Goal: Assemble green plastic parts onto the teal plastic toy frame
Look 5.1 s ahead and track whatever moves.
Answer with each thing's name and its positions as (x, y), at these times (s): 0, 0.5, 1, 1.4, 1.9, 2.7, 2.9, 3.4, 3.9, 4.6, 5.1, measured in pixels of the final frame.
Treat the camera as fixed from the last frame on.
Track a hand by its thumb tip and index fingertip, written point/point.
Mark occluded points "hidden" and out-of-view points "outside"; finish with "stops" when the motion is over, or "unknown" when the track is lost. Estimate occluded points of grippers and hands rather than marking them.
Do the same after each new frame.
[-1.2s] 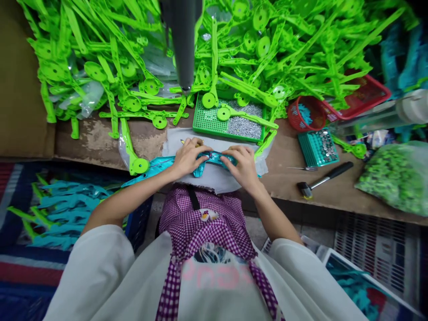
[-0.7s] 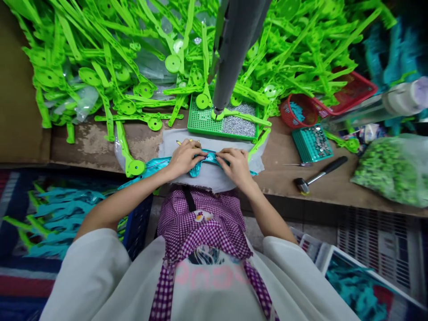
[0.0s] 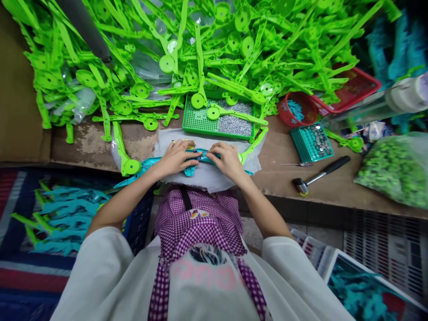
left hand: (198, 163)/(203, 155) (199, 158)/(202, 155) (205, 157)/(206, 157) (205, 152)/(203, 155) (206, 153)/(203, 156) (188, 173)/(188, 173) (195, 162)/(195, 161) (193, 160)/(193, 163) (193, 159)/(200, 153) (199, 157)/(200, 158) (198, 155)/(207, 154)
right hand: (207, 152)/(206, 155) (204, 154)/(205, 158) (208, 161)/(206, 155) (214, 157)/(207, 154) (211, 158)/(206, 153) (208, 158)/(207, 157) (208, 159)/(207, 159) (212, 159)/(201, 152) (210, 158)/(203, 150) (210, 156)/(207, 155) (213, 156)/(211, 151)

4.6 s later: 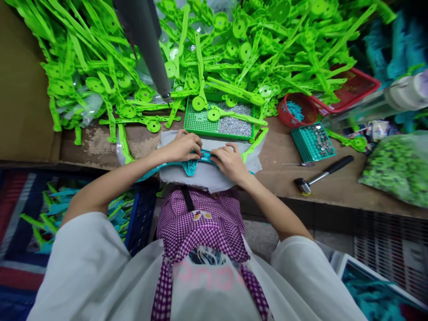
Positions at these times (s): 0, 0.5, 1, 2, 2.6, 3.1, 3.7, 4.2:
left hand: (200, 157)/(201, 158) (200, 155)/(208, 154) (200, 156)/(207, 155) (202, 157)/(207, 155) (201, 155)/(206, 153) (196, 153)/(207, 152) (195, 151)/(205, 154) (196, 148)/(205, 152)
right hand: (211, 156)/(208, 155) (214, 155)/(211, 151) (218, 152)/(217, 156) (242, 114)/(232, 111) (219, 163)/(217, 153) (218, 164)/(216, 157) stops

